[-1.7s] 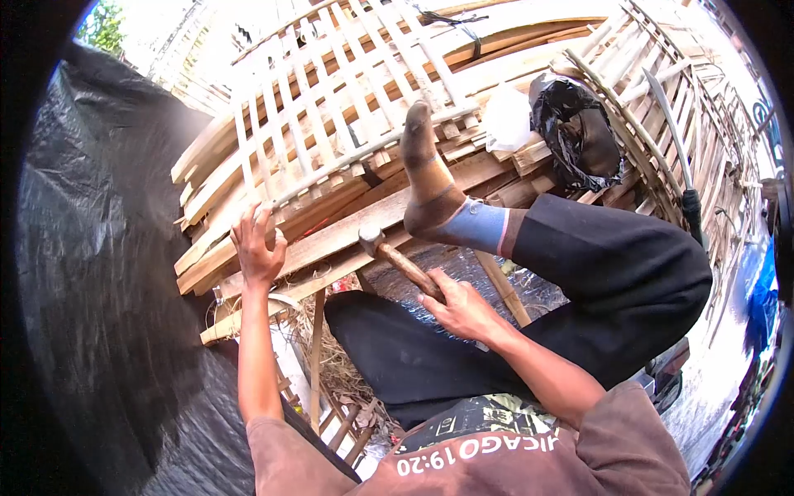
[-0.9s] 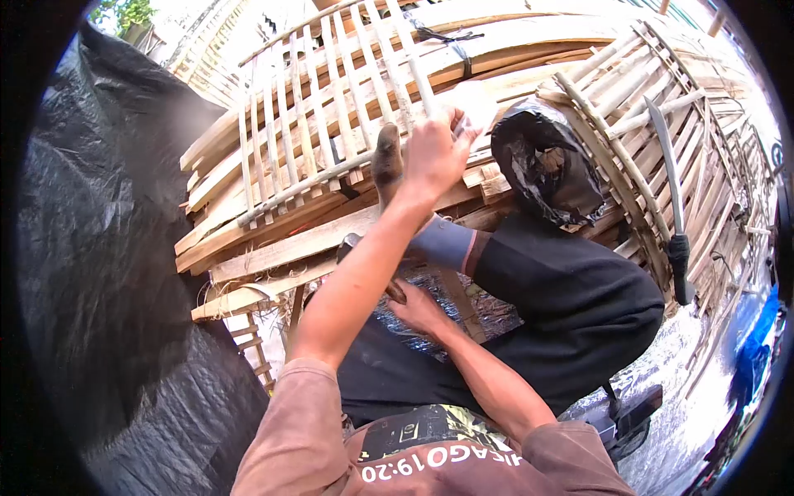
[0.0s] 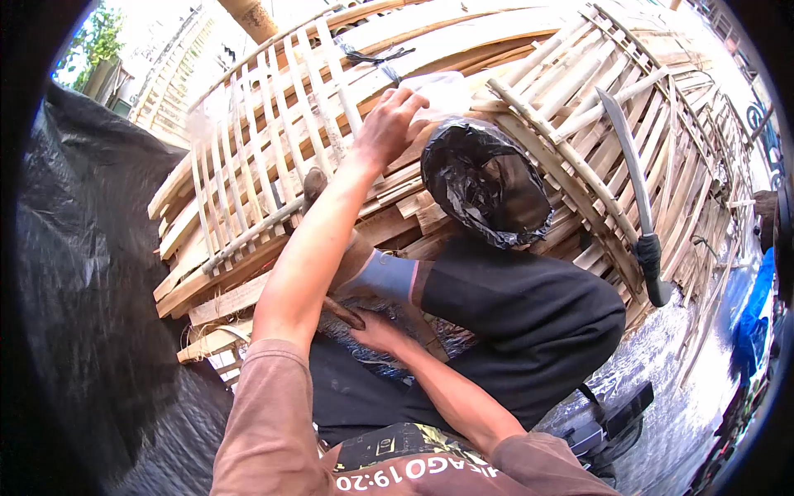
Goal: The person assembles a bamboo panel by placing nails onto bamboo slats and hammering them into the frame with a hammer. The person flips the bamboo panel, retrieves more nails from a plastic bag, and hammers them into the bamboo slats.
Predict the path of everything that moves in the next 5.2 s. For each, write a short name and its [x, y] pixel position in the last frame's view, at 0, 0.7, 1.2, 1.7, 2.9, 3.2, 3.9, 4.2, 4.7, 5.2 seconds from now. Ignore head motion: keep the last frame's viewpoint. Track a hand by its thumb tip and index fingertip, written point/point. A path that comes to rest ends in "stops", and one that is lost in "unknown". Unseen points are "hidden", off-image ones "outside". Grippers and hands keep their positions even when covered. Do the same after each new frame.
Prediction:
wooden-handled hammer: [335, 308] [340, 312] [342, 311] [328, 303] [321, 298] [324, 299] [344, 299] [347, 299] [350, 298] [331, 304]
small translucent plastic container: [437, 95] [480, 70] stops
black plastic bag: [485, 182] [485, 182] [481, 180] [477, 193] [478, 200] [471, 197] stops
small metal nail: hidden hidden hidden hidden hidden [503, 225] [222, 246] stops
left hand: [427, 119]/[423, 109] [457, 88]/[474, 65] [483, 222]/[499, 213] [488, 242]/[496, 223] [505, 238]/[500, 228] [503, 218]/[505, 219] [223, 244]/[224, 243] stops

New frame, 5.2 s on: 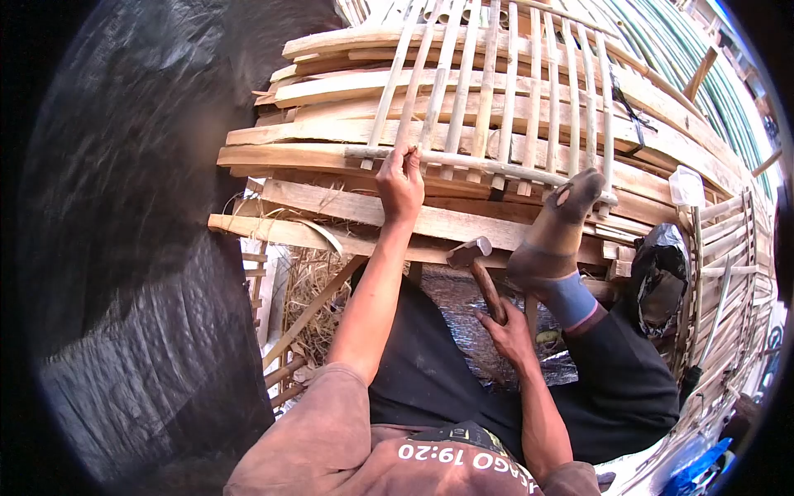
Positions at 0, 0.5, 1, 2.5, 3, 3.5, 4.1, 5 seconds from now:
wooden-handled hammer: [485, 283] [466, 171] [449, 163] [439, 150] [449, 159] [439, 195] [449, 159] [434, 147]
right hand: [480, 314]/[488, 305] [473, 215]/[487, 209] [461, 201]/[475, 198] [453, 190]/[466, 187] [454, 203]/[469, 198] [429, 244]/[439, 234] [443, 213]/[447, 208] [437, 192]/[453, 181]

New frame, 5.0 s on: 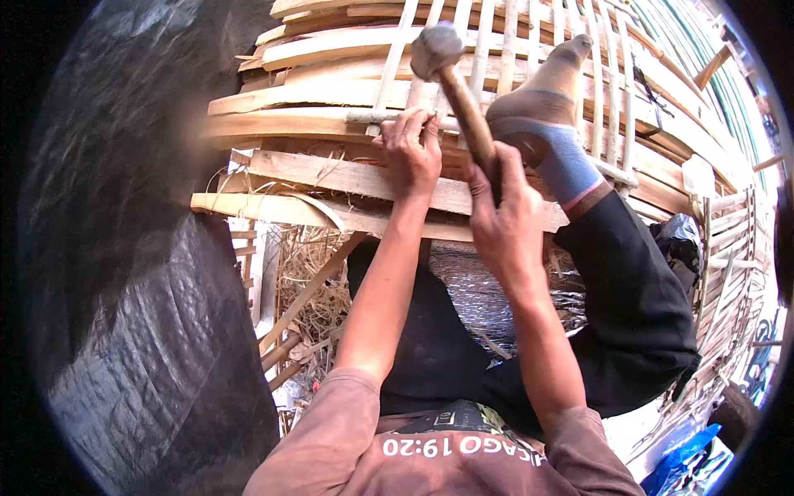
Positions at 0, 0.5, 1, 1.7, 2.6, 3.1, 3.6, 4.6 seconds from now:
wooden-handled hammer: [466, 114] [471, 122] [472, 128] [480, 107] [486, 98] [466, 131] [459, 142] [482, 130]
left hand: [438, 117]/[432, 115] [437, 117]/[431, 116] [438, 119]/[431, 116] [441, 122]/[428, 114] [362, 80]/[358, 66] stops
right hand: [469, 168]/[486, 155] [478, 174]/[491, 163] [483, 173]/[493, 167] [486, 166]/[503, 145] [479, 164]/[495, 143] [478, 180]/[492, 161] [472, 187]/[483, 172] [476, 176]/[489, 165]

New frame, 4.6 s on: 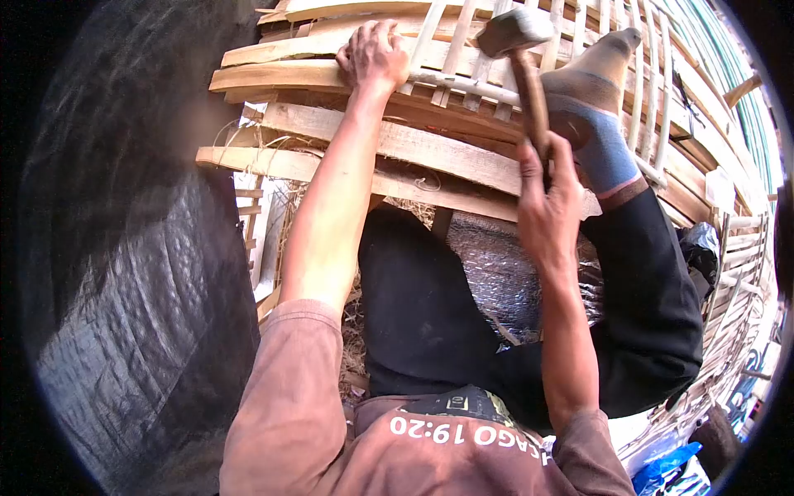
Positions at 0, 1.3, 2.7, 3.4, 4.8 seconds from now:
wooden-handled hammer: [532, 99] [533, 129] [523, 125] [538, 213] [507, 128]
slatted bamboo panel: [552, 31] [552, 31] [552, 31] [563, 47] [545, 53]
left hand: [394, 34]/[391, 20] [394, 38]/[389, 24] [394, 36]/[389, 23] [414, 94]/[424, 62] [396, 32]/[396, 25]
right hand: [522, 147]/[534, 137] [520, 161]/[512, 175] [513, 163]/[505, 169] [531, 256]/[522, 249] [496, 163]/[492, 169]

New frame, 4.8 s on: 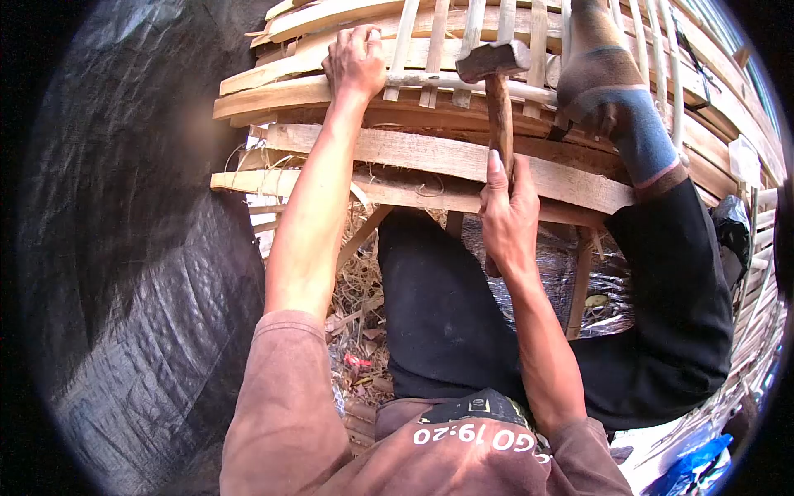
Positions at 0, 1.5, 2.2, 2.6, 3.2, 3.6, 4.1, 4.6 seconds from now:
wooden-handled hammer: [500, 119] [503, 101] [493, 117] [515, 292] [510, 316] [522, 311] stops
slatted bamboo panel: [521, 25] [521, 25] [521, 25] outside hidden hidden hidden hidden
left hand: [375, 35]/[376, 28] [373, 33]/[368, 32] [375, 38]/[369, 28] [449, 113]/[430, 65] outside unknown
right hand: [491, 158]/[492, 165] [509, 148]/[524, 138] [502, 169]/[517, 158] [510, 338]/[518, 321] [506, 360]/[515, 339] [515, 352]/[520, 335] [512, 355]/[517, 340] [512, 358]/[519, 339]

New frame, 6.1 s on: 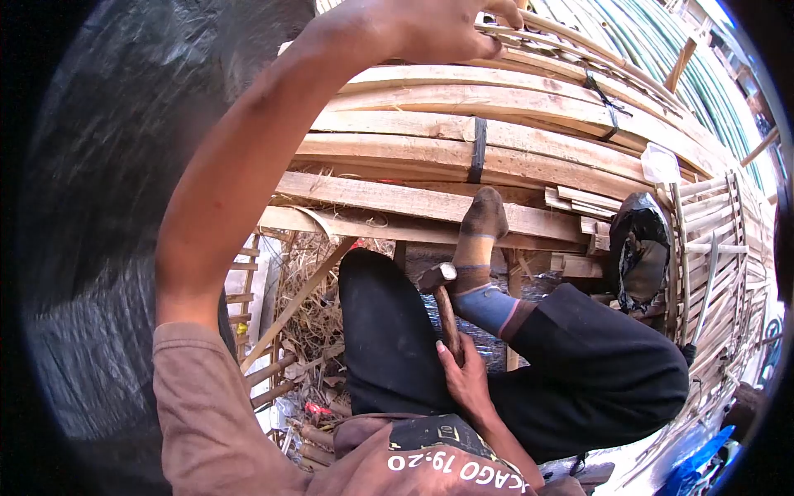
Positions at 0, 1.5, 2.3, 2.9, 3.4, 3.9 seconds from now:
wooden-handled hammer: [447, 312] [455, 311] [451, 311] [440, 311] [459, 306] [462, 301]
slatted bamboo panel: [558, 43] [524, 61] [474, 87] stops
left hand: [488, 46]/[505, 23] [401, 77]/[434, 51] [359, 146]/[381, 136] [578, 459]/[620, 433] unknown

